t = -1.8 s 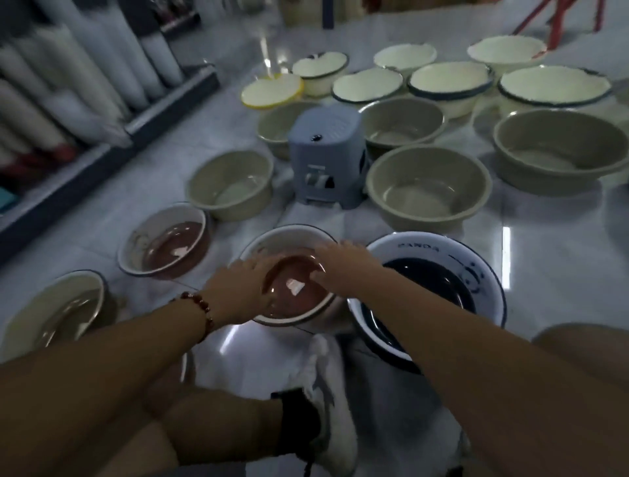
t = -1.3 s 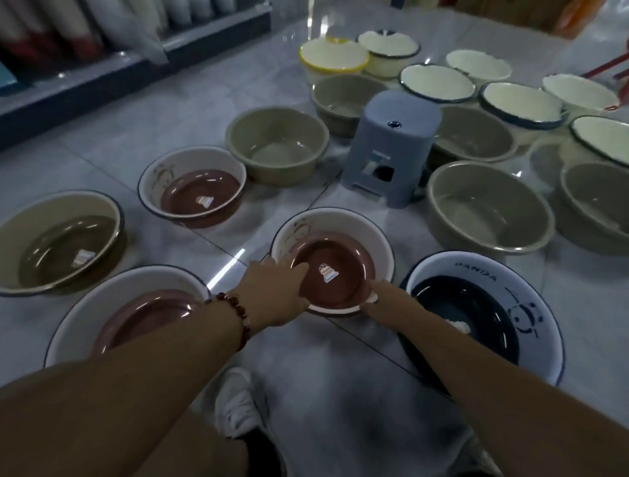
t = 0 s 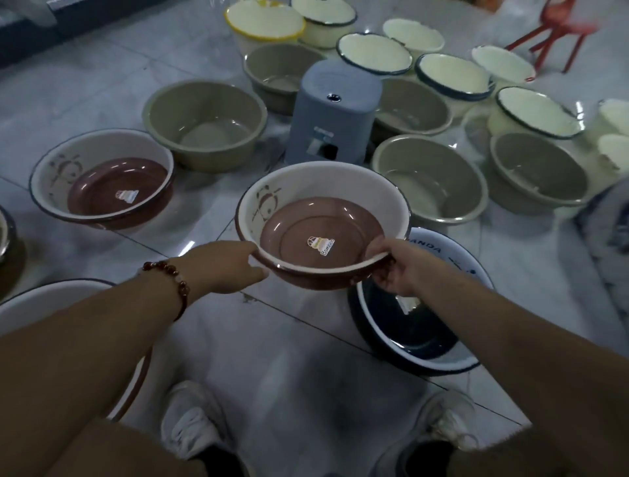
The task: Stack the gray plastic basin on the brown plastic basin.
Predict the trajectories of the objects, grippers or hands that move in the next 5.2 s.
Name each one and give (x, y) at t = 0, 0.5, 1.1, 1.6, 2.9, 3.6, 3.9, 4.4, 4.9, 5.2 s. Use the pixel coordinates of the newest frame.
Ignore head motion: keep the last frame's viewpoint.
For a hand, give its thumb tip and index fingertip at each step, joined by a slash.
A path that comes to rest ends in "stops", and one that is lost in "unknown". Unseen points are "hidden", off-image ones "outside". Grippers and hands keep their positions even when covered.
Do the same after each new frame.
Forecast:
dark blue panda basin: (418, 315) (418, 315) (418, 315) (351, 364) (238, 388) stops
brown panda basin: (322, 224) (424, 266) (429, 291) (351, 287) (245, 291) stops
gray-brown panda basin: (64, 310) (64, 310) (64, 310) (64, 310) (64, 310) (64, 310) (64, 310) outside outside outside
left hand: (269, 271)/(261, 250) (356, 278)/(347, 282) (373, 290)/(365, 295) (295, 300)/(286, 311) (171, 328)/(151, 297) outside outside outside outside outside
right hand: (369, 256)/(371, 253) (512, 307)/(507, 304) (501, 329)/(498, 332) (419, 309)/(420, 312) (277, 284)/(274, 251) (95, 403)/(80, 362) (123, 418)/(123, 384) (109, 410)/(125, 366) (75, 388)/(88, 388) (72, 351)/(74, 353)

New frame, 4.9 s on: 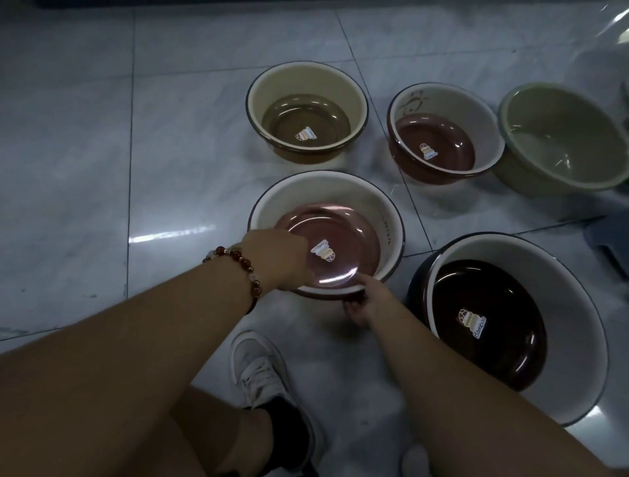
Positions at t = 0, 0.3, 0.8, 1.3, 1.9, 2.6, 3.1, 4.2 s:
gray-brown panda basin: (326, 235) (344, 225) (463, 222) (516, 297) (463, 299) (367, 279) (355, 281) (353, 302)
left hand: (314, 268)/(302, 253) (318, 258)/(313, 229) (397, 230)/(371, 220) (489, 299)/(475, 300) (441, 304)/(434, 306) (325, 300)/(319, 310) (315, 305)/(290, 272) (295, 155)/(279, 131)
right hand: (348, 272)/(347, 277) (385, 255)/(387, 259) (615, 293)/(613, 287) outside (610, 376)/(604, 375) (478, 333)/(486, 319) (461, 331)/(475, 294) (327, 154)/(334, 134)

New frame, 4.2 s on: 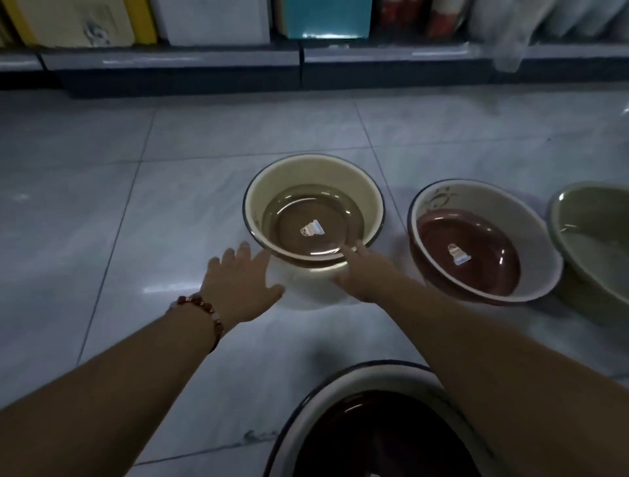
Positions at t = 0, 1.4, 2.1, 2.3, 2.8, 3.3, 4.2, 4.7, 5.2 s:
yellow plastic basin: (313, 209) (420, 300) outside outside outside outside outside (380, 461) (377, 454)
brown panda basin: (483, 243) (483, 243) (483, 243) (483, 243) (483, 243) (483, 243) (483, 243) (483, 243) (480, 264)
left hand: (284, 284)/(268, 247) (289, 274)/(266, 258) outside outside outside outside (448, 415)/(469, 341) (434, 380)/(445, 346) (437, 367)/(438, 347)
right hand: (330, 274)/(341, 244) outside outside outside outside outside (540, 411)/(550, 349) (466, 314)/(481, 282) (481, 314)/(490, 318)

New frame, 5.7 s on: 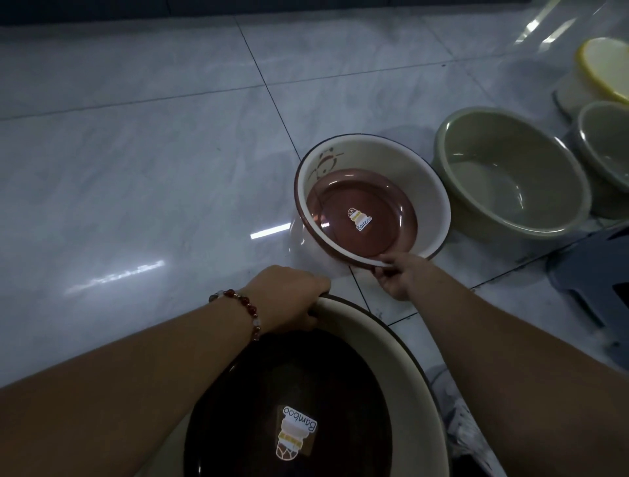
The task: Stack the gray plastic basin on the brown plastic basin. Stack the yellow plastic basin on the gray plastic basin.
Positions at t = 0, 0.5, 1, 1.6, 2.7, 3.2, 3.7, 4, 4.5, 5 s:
brown panda basin: (371, 201) (402, 193) (453, 358) outside outside outside outside outside hidden hidden
left hand: (322, 312)/(325, 290) (294, 291)/(273, 267) (166, 347)/(186, 374) outside outside (332, 436)/(332, 341) outside unknown
right hand: (374, 261)/(374, 264) (427, 254)/(434, 258) outside outside outside (432, 441)/(445, 372) outside unknown

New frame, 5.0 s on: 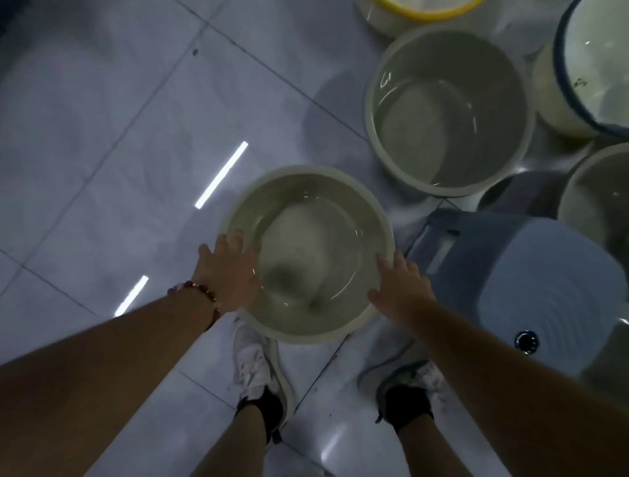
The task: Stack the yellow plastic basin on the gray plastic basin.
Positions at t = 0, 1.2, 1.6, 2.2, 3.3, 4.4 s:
plain gray plastic basin: (307, 254) (501, 121) (526, 99) (459, 92) (460, 143) (460, 143)
left hand: (258, 274)/(256, 236) (364, 116)/(363, 109) (415, 95)/(406, 95) (384, 88)/(386, 82) (408, 167)/(385, 154) (616, 240)/outside
right hand: (369, 287)/(380, 249) outside outside (550, 95)/(551, 97) (498, 224)/(521, 218) (586, 268)/(613, 256)

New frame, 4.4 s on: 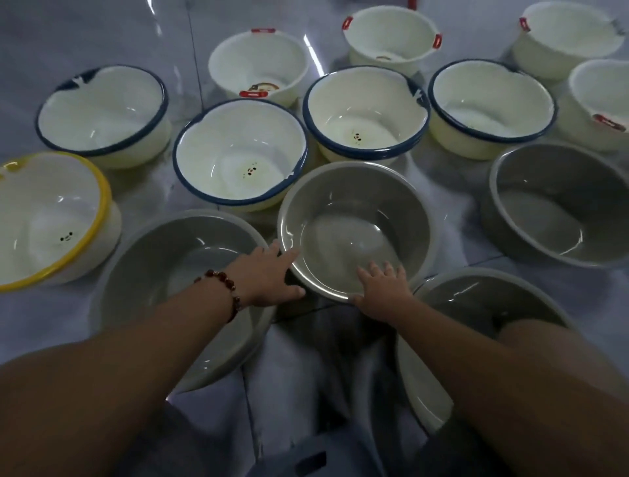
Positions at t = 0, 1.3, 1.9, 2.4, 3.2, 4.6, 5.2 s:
plain gray plastic basin: (356, 231) (344, 238) (272, 234) (148, 299) (300, 299) (330, 285) (330, 285)
plain gray plastic basin: (482, 329) (482, 329) (482, 329) (482, 329) (482, 329) (482, 329) (498, 368)
left hand: (304, 291)/(297, 243) (220, 282)/(213, 245) (158, 265)/(173, 280) (49, 357)/(57, 369) (230, 329)/(223, 339) (429, 355)/(446, 296) (401, 358)/(412, 307)
right hand: (348, 297)/(358, 264) (373, 265)/(375, 275) (340, 265)/(345, 282) (222, 310)/(227, 315) (365, 335)/(371, 338) (454, 380)/(468, 333) (422, 414)/(428, 405)

